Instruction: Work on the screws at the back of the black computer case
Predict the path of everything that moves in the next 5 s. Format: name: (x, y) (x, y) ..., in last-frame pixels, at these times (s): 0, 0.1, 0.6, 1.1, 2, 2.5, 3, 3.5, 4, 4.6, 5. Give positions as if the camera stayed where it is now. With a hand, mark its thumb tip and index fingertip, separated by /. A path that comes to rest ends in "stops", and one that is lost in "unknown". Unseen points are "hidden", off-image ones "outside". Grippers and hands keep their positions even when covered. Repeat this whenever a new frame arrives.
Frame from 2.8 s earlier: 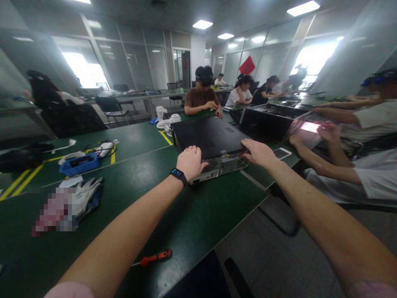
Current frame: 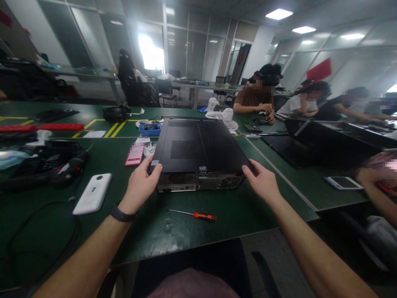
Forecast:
orange and black screwdriver: (195, 215) (195, 215) (195, 215) (195, 215) (195, 215) (194, 215) (194, 214) (195, 214) (207, 209) (232, 186) (219, 194)
left hand: (160, 164)/(157, 154) (159, 165)/(156, 155) (165, 168)/(155, 154) (176, 169)/(164, 154) (179, 166)/(168, 152) (179, 165)/(168, 151) (162, 196)/(160, 190) (168, 209)/(168, 211) (180, 192)/(182, 192) (205, 160)/(207, 158) (200, 167)/(201, 167)
right hand: (242, 166)/(245, 162) (242, 166)/(245, 162) (236, 169)/(240, 156) (218, 159)/(218, 152) (219, 155)/(218, 149) (200, 214)/(200, 203) (199, 221)/(197, 214) (201, 219)/(198, 215) (212, 217)/(210, 211) (238, 197)/(238, 190) (225, 205)/(224, 198)

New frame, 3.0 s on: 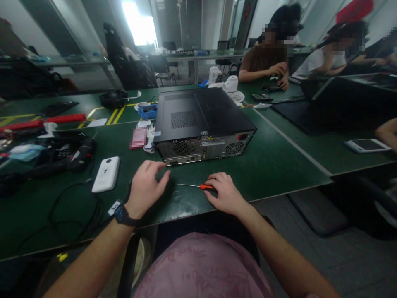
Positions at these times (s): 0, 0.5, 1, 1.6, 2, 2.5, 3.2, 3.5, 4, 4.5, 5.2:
orange and black screwdriver: (202, 187) (203, 187) (213, 181) (237, 153) (224, 162) (218, 165) (216, 165) (216, 165) (214, 165) (211, 165) (214, 163)
left hand: (168, 171)/(166, 166) (176, 183)/(177, 185) (185, 166)/(187, 166) (206, 130)/(208, 127) (202, 138)/(204, 139) (199, 141)/(200, 138) (198, 142)/(199, 137) (197, 141)/(194, 137) (194, 140)/(194, 130) (195, 140)/(194, 129) (197, 140)/(194, 131)
right hand: (206, 192)/(204, 185) (208, 190)/(205, 186) (218, 186)/(216, 181) (243, 162)/(243, 155) (229, 171)/(227, 165) (222, 173)/(221, 167) (220, 174)/(219, 168) (218, 174)/(217, 169) (218, 176)/(213, 169) (212, 175)/(208, 167) (216, 170)/(219, 168)

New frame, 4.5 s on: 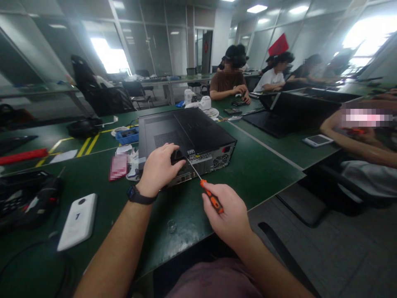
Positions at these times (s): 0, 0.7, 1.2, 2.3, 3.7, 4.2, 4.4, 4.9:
orange and black screwdriver: (203, 184) (206, 181) (205, 182) (206, 180) (203, 174) (205, 180) stops
right hand: (207, 195)/(201, 187) (210, 189)/(212, 186) (212, 193)/(214, 187) (214, 193)/(216, 183) (210, 187)/(208, 177) (214, 190)/(212, 184) stops

